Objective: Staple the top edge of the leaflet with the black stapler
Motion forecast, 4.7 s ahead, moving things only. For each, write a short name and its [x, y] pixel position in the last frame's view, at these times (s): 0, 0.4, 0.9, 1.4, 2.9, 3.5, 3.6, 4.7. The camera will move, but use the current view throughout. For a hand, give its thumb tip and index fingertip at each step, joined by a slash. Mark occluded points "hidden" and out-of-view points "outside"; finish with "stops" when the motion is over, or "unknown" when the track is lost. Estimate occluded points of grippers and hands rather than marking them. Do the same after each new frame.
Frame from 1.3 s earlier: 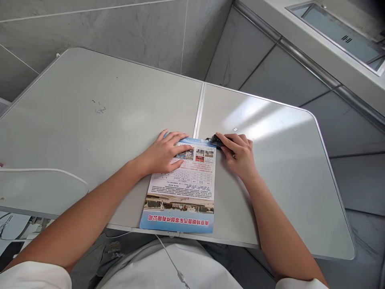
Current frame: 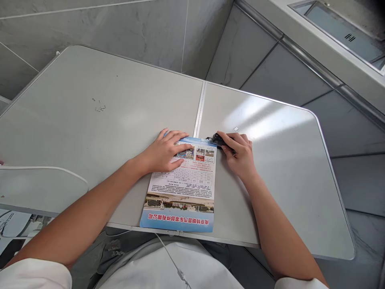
blue and white printed leaflet: [182, 182] [182, 182] [182, 182] [182, 182] [181, 182] [184, 179] [184, 180] [221, 183]
black stapler with orange end: [224, 143] [224, 143] [224, 143] [224, 143] [222, 141] [231, 137] [231, 136] [227, 168]
right hand: [227, 145]/[216, 132] [227, 145]/[215, 132] [227, 145]/[215, 132] [227, 146]/[215, 131] [224, 148]/[211, 136] [235, 141]/[234, 124] [233, 141]/[237, 124] [222, 174]/[225, 166]

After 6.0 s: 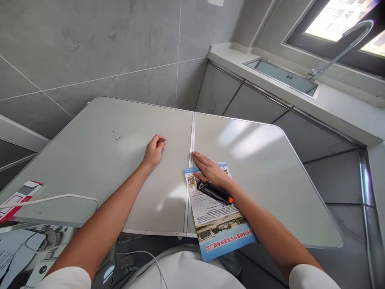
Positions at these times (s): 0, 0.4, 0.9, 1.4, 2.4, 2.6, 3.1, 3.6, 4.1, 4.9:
blue and white printed leaflet: [217, 207] [203, 208] [166, 195] [158, 182] [162, 182] [162, 182] [161, 182] [162, 182] [161, 182] [185, 184]
left hand: [163, 144]/[166, 142] [163, 143]/[166, 142] [150, 137]/[148, 135] [137, 133]/[133, 130] [158, 144]/[162, 146] [158, 144]/[162, 146] [158, 143]/[161, 146] [158, 143]/[162, 146] [156, 142]/[160, 144] [156, 141]/[158, 141]
right hand: [193, 174]/[189, 155] [182, 171]/[178, 154] [165, 156]/[173, 143] [150, 148]/[152, 137] [189, 151]/[179, 145] [186, 155]/[175, 148] [200, 148]/[193, 146] [187, 158]/[186, 152] [182, 172]/[177, 171] [206, 176]/[201, 176]

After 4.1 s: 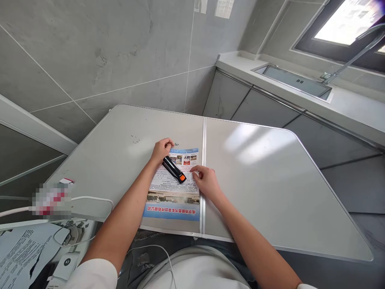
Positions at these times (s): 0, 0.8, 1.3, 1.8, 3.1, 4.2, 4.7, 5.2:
blue and white printed leaflet: [176, 183] [199, 186] [204, 186] stops
black stapler with orange end: [174, 169] [174, 169] [200, 174] [201, 172] [201, 172] [203, 174] stops
left hand: [170, 145]/[174, 147] [172, 144]/[173, 144] [188, 168]/[189, 165] [188, 175]/[189, 166] [188, 177]/[191, 166] [187, 149]/[189, 146] [201, 171]/[205, 161] [177, 145]/[181, 146]
right hand: [196, 174]/[190, 173] [219, 178]/[214, 178] [208, 175]/[210, 169] [204, 176]/[199, 169] [204, 176]/[200, 168] [204, 178]/[203, 172] [201, 171]/[196, 168] [234, 153]/[233, 148]

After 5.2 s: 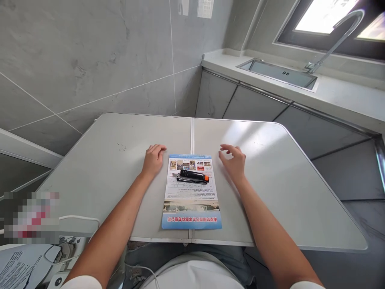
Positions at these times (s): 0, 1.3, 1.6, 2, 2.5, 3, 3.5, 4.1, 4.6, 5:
black stapler with orange end: [193, 177] [193, 177] [192, 175] [198, 167] stops
left hand: [164, 150]/[168, 150] [174, 154]/[174, 153] [174, 154]/[175, 153] [178, 159]/[179, 155] [184, 167]/[186, 166] [185, 167]/[187, 167] [184, 168]/[186, 170] [186, 169]/[187, 168] [186, 169]/[187, 169] [182, 169]/[185, 169]
right hand: [222, 152]/[220, 148] [206, 163]/[203, 162] [191, 181]/[187, 163] [199, 169]/[196, 159] stops

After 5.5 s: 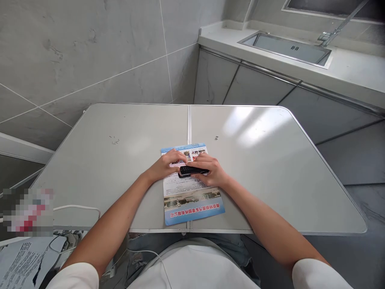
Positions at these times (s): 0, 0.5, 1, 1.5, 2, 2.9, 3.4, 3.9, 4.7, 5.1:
blue and white printed leaflet: [189, 181] [189, 181] [183, 186] [184, 187] [184, 187] [184, 186] [183, 187] [183, 186] [189, 186] [223, 179]
black stapler with orange end: [194, 171] [225, 139] [218, 148] [215, 148] [215, 149] [214, 149] [218, 149] [220, 145] [189, 175] [224, 168]
left hand: [185, 168]/[188, 164] [182, 160]/[185, 152] [181, 163]/[187, 157] [182, 163]/[188, 158] [183, 164]/[188, 158] [183, 164]/[187, 158] [182, 164]/[187, 158] [181, 163]/[186, 158] [171, 149]/[175, 146] [169, 146]/[172, 144]
right hand: [191, 173]/[185, 165] [222, 141]/[224, 131] [216, 151]/[211, 141] [214, 149]/[206, 141] [213, 149]/[205, 142] [214, 149]/[205, 143] [213, 150]/[203, 146] [225, 148]/[221, 141] [193, 180]/[189, 175] [225, 175]/[224, 167]

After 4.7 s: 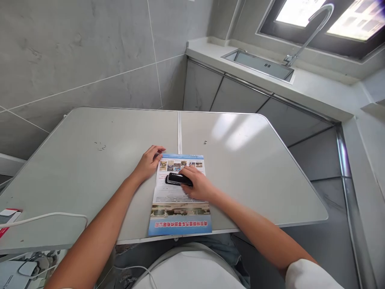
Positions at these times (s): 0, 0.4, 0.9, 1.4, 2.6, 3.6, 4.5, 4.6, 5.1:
blue and white printed leaflet: [180, 191] [213, 182] [212, 184] [212, 198] [195, 199] [163, 182] [155, 189] stops
black stapler with orange end: [180, 180] [213, 171] [215, 174] [215, 174] [215, 174] [215, 174] [158, 176] [158, 176] [162, 176]
left hand: [162, 155]/[166, 152] [160, 152]/[163, 150] [153, 148]/[156, 148] [154, 149]/[157, 149] [173, 167]/[172, 164] [146, 155]/[152, 152] [129, 175]/[141, 168] [128, 177]/[135, 167] [115, 172]/[131, 165]
right hand: [184, 185]/[180, 180] [214, 178]/[213, 171] [202, 159]/[199, 146] [195, 173]/[187, 159] [180, 162]/[175, 164] [176, 139]/[172, 138] [161, 181]/[158, 173] [162, 182]/[158, 173] [170, 173]/[158, 171]

